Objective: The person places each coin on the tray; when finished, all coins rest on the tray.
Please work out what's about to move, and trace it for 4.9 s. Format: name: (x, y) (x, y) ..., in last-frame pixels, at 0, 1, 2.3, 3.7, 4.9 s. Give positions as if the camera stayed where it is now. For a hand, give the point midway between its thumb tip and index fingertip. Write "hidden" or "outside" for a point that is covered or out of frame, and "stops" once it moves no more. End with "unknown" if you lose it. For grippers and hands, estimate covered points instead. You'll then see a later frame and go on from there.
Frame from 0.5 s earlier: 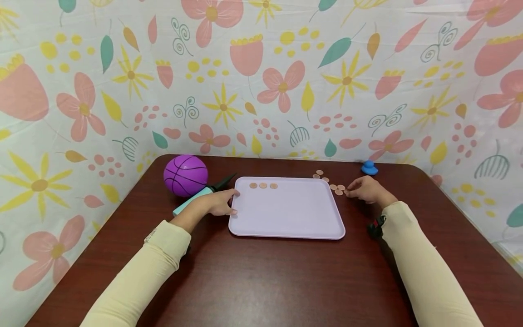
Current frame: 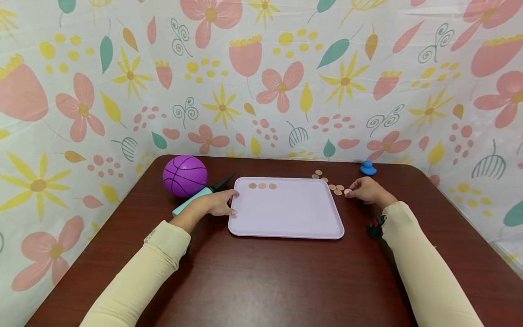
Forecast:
copper coin: (347, 192) (345, 194) (323, 184) (297, 184) (280, 185)
right hand: (357, 193) (353, 195) (332, 186) (304, 185) (289, 185)

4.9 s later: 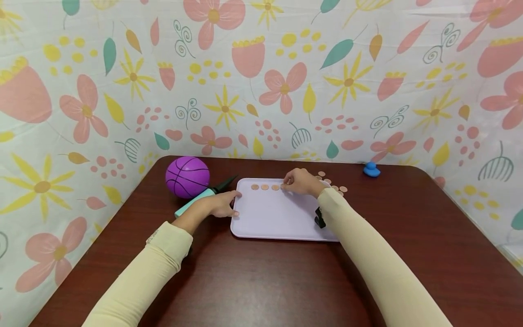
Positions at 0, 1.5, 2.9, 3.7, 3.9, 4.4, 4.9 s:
right hand: (291, 186) (291, 188) (329, 185) (346, 192) stops

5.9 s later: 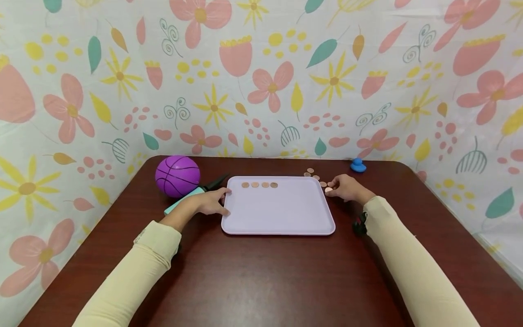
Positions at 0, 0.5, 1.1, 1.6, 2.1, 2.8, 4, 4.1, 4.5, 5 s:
copper coin: (328, 189) (328, 190) (329, 191) (328, 192) (325, 188) (312, 183) (292, 183) (289, 184) (285, 185) (283, 185)
right hand: (337, 192) (336, 192) (337, 191) (336, 193) (334, 188) (320, 183) (299, 184) (297, 185) (292, 186) (290, 186)

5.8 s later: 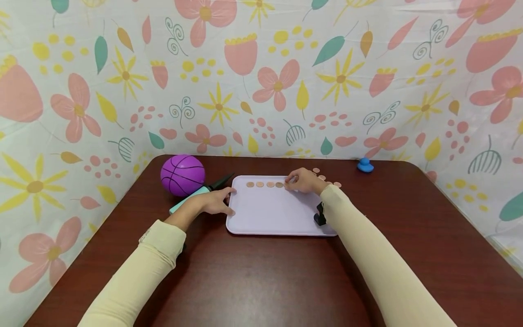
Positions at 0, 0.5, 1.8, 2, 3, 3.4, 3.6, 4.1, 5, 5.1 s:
right hand: (294, 185) (294, 186) (323, 179) (331, 177) (345, 185) (346, 186) (346, 186) (346, 188) (342, 184) (338, 183)

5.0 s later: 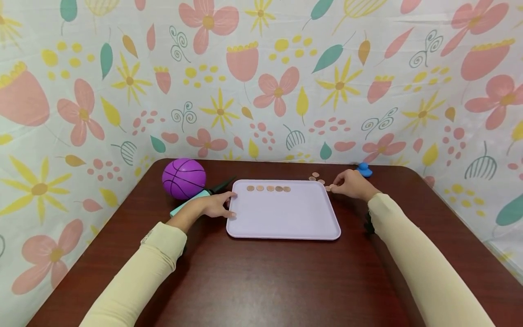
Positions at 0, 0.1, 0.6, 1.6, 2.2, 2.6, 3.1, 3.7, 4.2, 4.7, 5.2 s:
copper coin: (332, 186) (329, 185) (315, 184) (288, 185) (269, 188) (260, 190) (254, 192) stops
right hand: (341, 188) (337, 187) (323, 186) (295, 187) (276, 190) (268, 193) (262, 194) (259, 197) (258, 196) (257, 195) (281, 186)

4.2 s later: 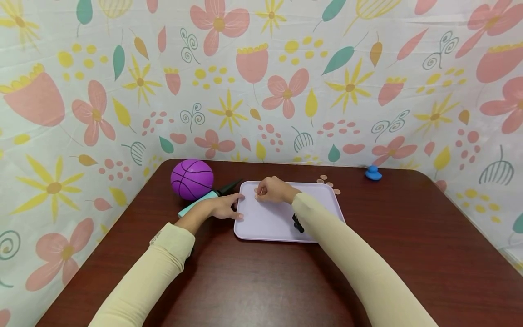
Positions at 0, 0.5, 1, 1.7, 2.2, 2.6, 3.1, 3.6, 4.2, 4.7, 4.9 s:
right hand: (266, 198) (265, 197) (289, 188) (336, 178) (345, 189) (345, 191) (344, 192) (343, 192) (345, 193) stops

